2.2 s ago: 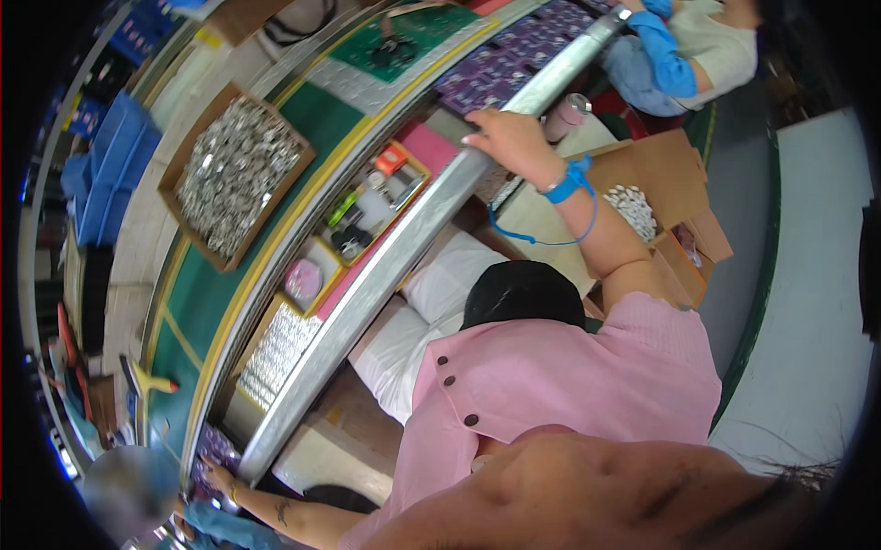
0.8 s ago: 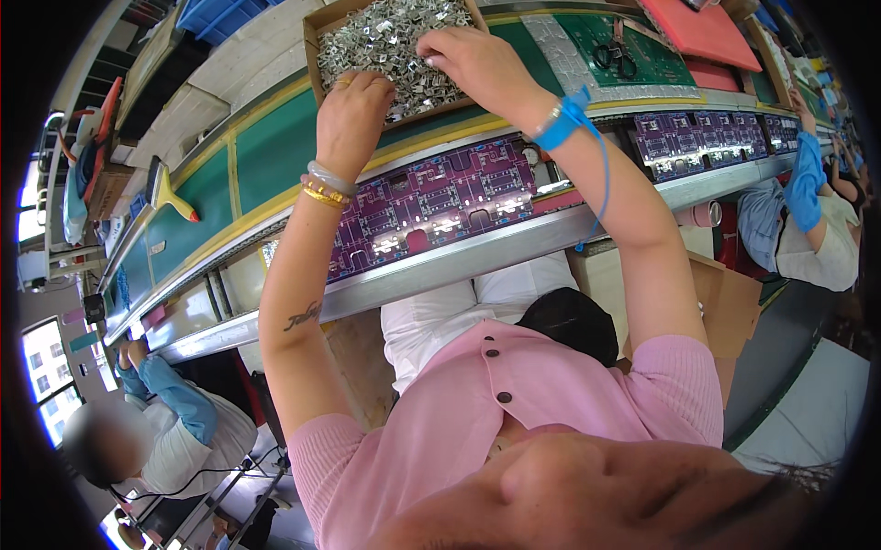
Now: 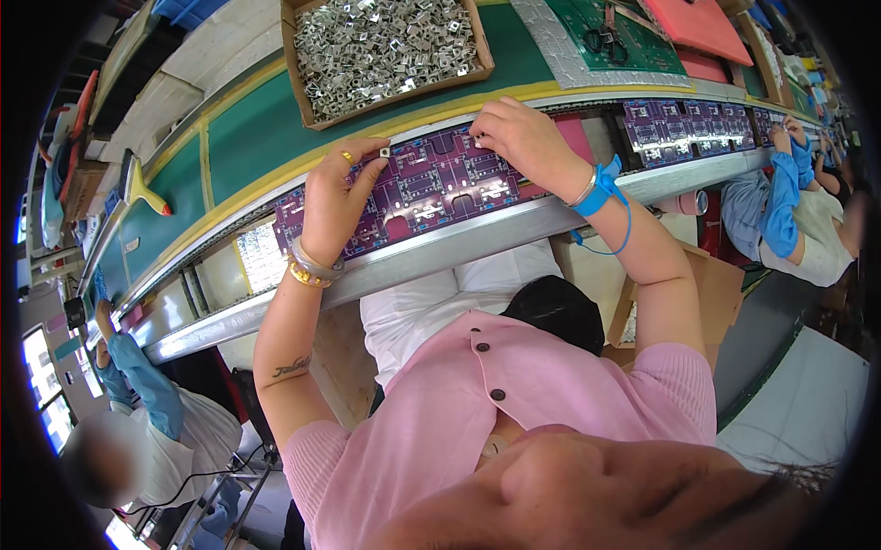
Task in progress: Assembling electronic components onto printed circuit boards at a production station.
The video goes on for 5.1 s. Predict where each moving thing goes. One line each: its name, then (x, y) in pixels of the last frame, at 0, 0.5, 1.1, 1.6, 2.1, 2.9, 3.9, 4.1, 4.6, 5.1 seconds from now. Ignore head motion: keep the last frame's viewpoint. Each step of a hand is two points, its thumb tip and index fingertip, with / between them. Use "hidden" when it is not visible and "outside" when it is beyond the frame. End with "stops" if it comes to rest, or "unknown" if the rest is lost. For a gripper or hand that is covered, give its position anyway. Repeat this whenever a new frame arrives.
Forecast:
purple circuit board panel: (453, 176) (453, 176) (453, 176) (453, 176) (453, 176) (453, 176) (501, 166) (524, 159) stops
purple circuit board panel: (332, 216) (332, 216) (332, 216) (332, 216) (332, 216) (332, 216) (385, 195) (403, 189) stops
small metal terminal: (384, 153) (397, 164) (411, 154) (410, 157) (410, 157) (410, 157) hidden hidden hidden hidden
small metal terminal: hidden hidden (442, 58) (494, 153) (492, 187) (495, 190) hidden hidden hidden hidden
small metal terminal: hidden hidden hidden hidden (384, 114) (422, 211) hidden hidden hidden hidden
small metal terminal: hidden hidden hidden hidden hidden (424, 59) (505, 135) (490, 148) (431, 152) (424, 153)
left hand: (382, 164)/(385, 144) (394, 172)/(391, 157) (410, 164)/(406, 154) (379, 74)/(380, 62) (390, 121)/(386, 105) (425, 219)/(422, 205) (414, 232)/(386, 176) (383, 115)/(375, 106) (369, 88)/(366, 82) (354, 83)/(351, 75)
right hand: (482, 146)/(481, 134) (450, 56)/(456, 50) (451, 57)/(450, 48) (501, 157)/(499, 146) (504, 200)/(501, 189) (434, 63)/(439, 57) (513, 142)/(505, 124) (500, 157)/(495, 140) (440, 158)/(438, 148) (421, 80)/(418, 70)

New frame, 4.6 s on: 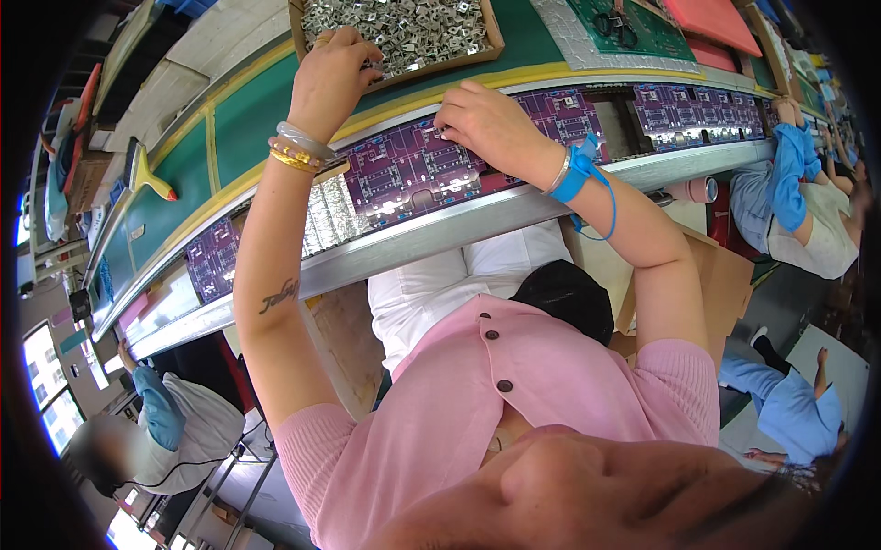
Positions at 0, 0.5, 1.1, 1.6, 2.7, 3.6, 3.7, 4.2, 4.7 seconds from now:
purple circuit board panel: (412, 168) (412, 168) (412, 168) (412, 168) (412, 168) (412, 168) (412, 168) (412, 168) (448, 150)
small metal terminal: hidden (363, 54) (365, 160) (368, 149) (369, 153) (369, 153) (369, 153) (369, 153) hidden
small metal terminal: hidden hidden (384, 45) (400, 58) (451, 184) (451, 186) (451, 186) hidden hidden
small metal terminal: hidden hidden hidden hidden (350, 62) (385, 208) (386, 206) (388, 208) hidden
small metal terminal: hidden hidden hidden hidden hidden (413, 57) (411, 55) (383, 174) (393, 170)
left hand: (378, 69)/(374, 63) (363, 63)/(360, 56) (357, 171)/(365, 157) (370, 160)/(370, 127) (352, 69)/(349, 58) (381, 216)/(380, 203) (384, 215)/(382, 202) (375, 216)/(372, 198) (211, 249)/(188, 256)
right hand: (450, 138)/(448, 128) (431, 60)/(427, 50) (393, 43)/(398, 37) (403, 61)/(400, 50) (468, 194)/(460, 184) (431, 57)/(433, 48) (425, 52)/(429, 43) (398, 180)/(394, 160) (373, 226)/(379, 221)

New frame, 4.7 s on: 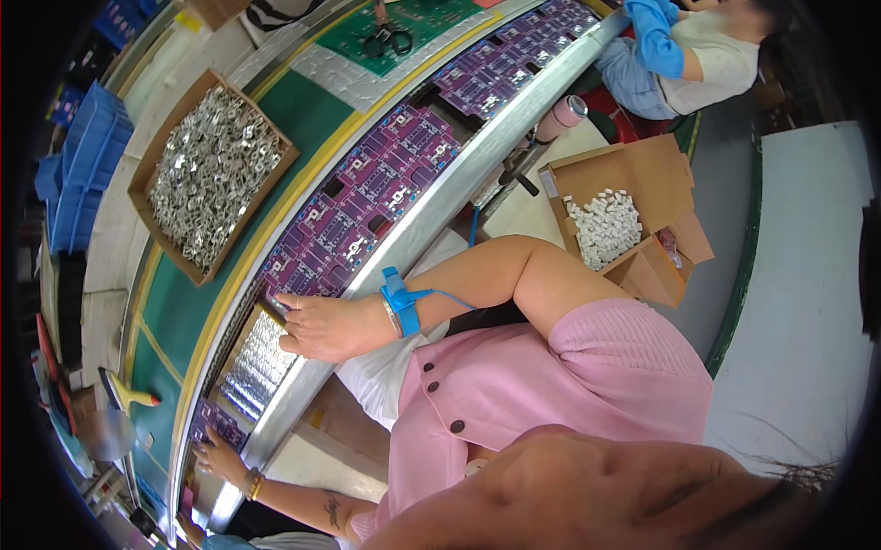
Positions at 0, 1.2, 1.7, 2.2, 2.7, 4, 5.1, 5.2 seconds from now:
purple circuit board panel: (319, 249) (427, 130) stops
purple circuit board panel: (218, 430) (312, 260) stops
small metal terminal: (277, 301) (340, 231) (303, 235) stops
small metal terminal: hidden hidden (204, 185) (277, 313) (274, 279) stops
small metal terminal: hidden hidden hidden hidden (248, 183) (342, 324) (352, 258) (348, 261)
small metal terminal: hidden hidden hidden hidden hidden (340, 329) (320, 338) (314, 328)
left hand: (209, 424)/(197, 439) (215, 161)/(215, 150) (209, 200)/(206, 187) (270, 319)/(274, 302) (278, 286)/(270, 277) (338, 321)/(357, 318) (322, 347)/(313, 331) (318, 338)/(307, 325)
right hand: (303, 345)/(304, 339) (358, 230)/(345, 219) (318, 232)/(310, 226) (298, 223)/(294, 216) (251, 181)/(252, 174) (354, 336)/(338, 313) (362, 254)/(361, 252) (360, 257)/(359, 254)

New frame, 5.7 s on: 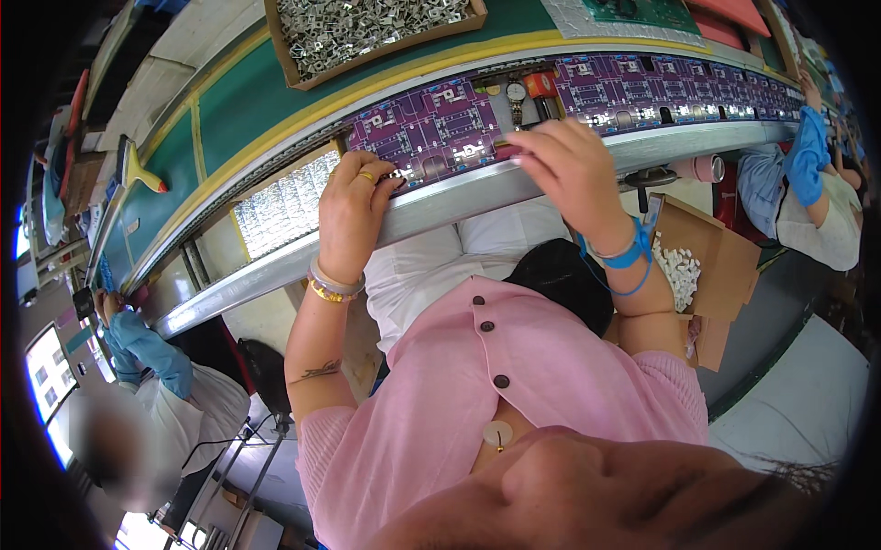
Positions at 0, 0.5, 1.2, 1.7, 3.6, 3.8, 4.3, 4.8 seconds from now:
handful of white plastic connectors: hidden hidden (682, 272) (688, 272) (695, 269) (719, 262) (702, 155) (655, 97)
left hand: (397, 181)/(391, 170) (396, 182)/(389, 173) (374, 162)/(360, 156) (357, 159)/(345, 156) (620, 195)/(616, 211) (686, 216)/(678, 231) (675, 114)/(695, 130) (633, 66)/(660, 67)
right hand: (524, 163)/(518, 143) (714, 220)/(717, 210) (670, 264)/(691, 255) (684, 267)/(696, 275) (708, 264)/(702, 259) (735, 258)/(731, 243) (703, 148)/(715, 137) (723, 122)/(723, 107)

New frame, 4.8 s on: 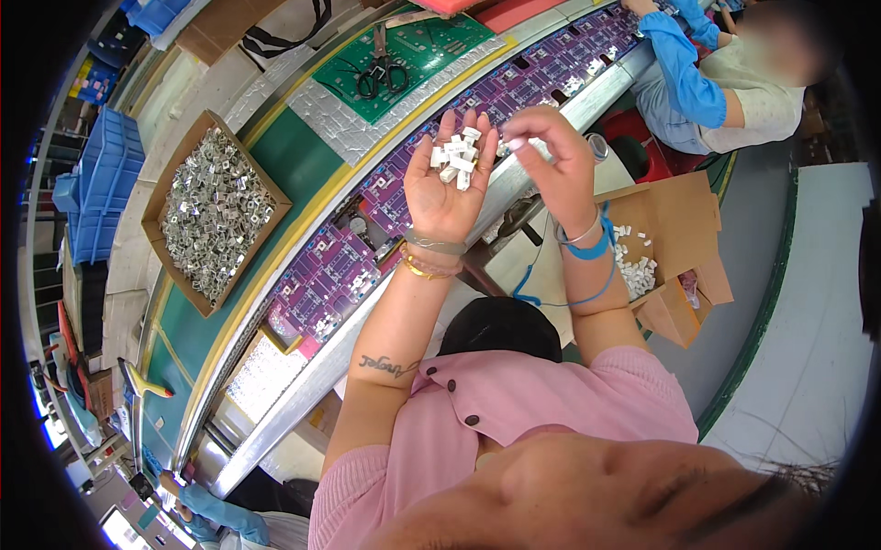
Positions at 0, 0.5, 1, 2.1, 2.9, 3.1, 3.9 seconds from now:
handful of white plastic connectors: (457, 157) (470, 178) (474, 181) stops
white plastic connector: hidden hidden (560, 98) (550, 97) (551, 112) (546, 108) (535, 110)
left hand: (428, 137)/(453, 116) (442, 148)/(472, 137) (468, 156)/(475, 143) (466, 150)/(483, 135) (464, 152)/(472, 142) (462, 148)/(471, 141) (462, 143)/(476, 131)
right hand: (518, 141)/(510, 123) (498, 163)/(481, 141) (565, 101)/(564, 91) (551, 106)/(550, 92) (557, 117)/(550, 104) (550, 117)/(550, 107) (541, 111)/(540, 105)

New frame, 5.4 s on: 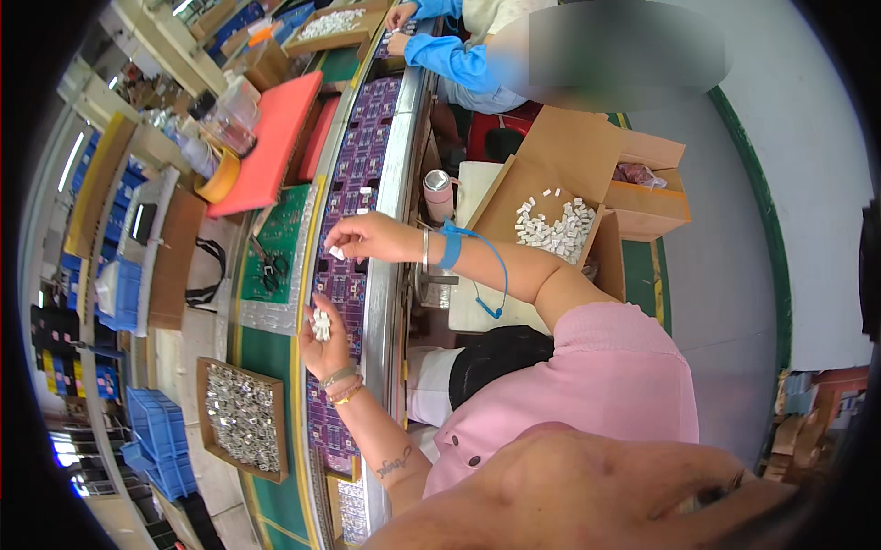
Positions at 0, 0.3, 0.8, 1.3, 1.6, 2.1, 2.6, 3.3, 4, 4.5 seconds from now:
handful of white plastic connectors: (321, 324) (309, 351) (327, 360) (338, 350) (342, 349) (347, 345) stops
white plastic connector: (337, 253) (342, 256) (388, 221) (368, 222) (365, 224) (363, 228) (340, 248) hidden hidden hidden
left hand: (308, 321)/(302, 303) (298, 338)/(295, 319) (310, 347)/(310, 330) (323, 335)/(321, 322) (325, 337)/(325, 324) (328, 335)/(332, 317) stops
right hand: (343, 255)/(333, 248) (347, 263)/(338, 252) (394, 226)/(386, 218) (377, 219)/(370, 213) (374, 222)/(371, 217) (371, 226)/(366, 221) (359, 350)/(337, 340) (369, 244)/(361, 234) (374, 245)/(369, 238) (367, 248)/(362, 242)

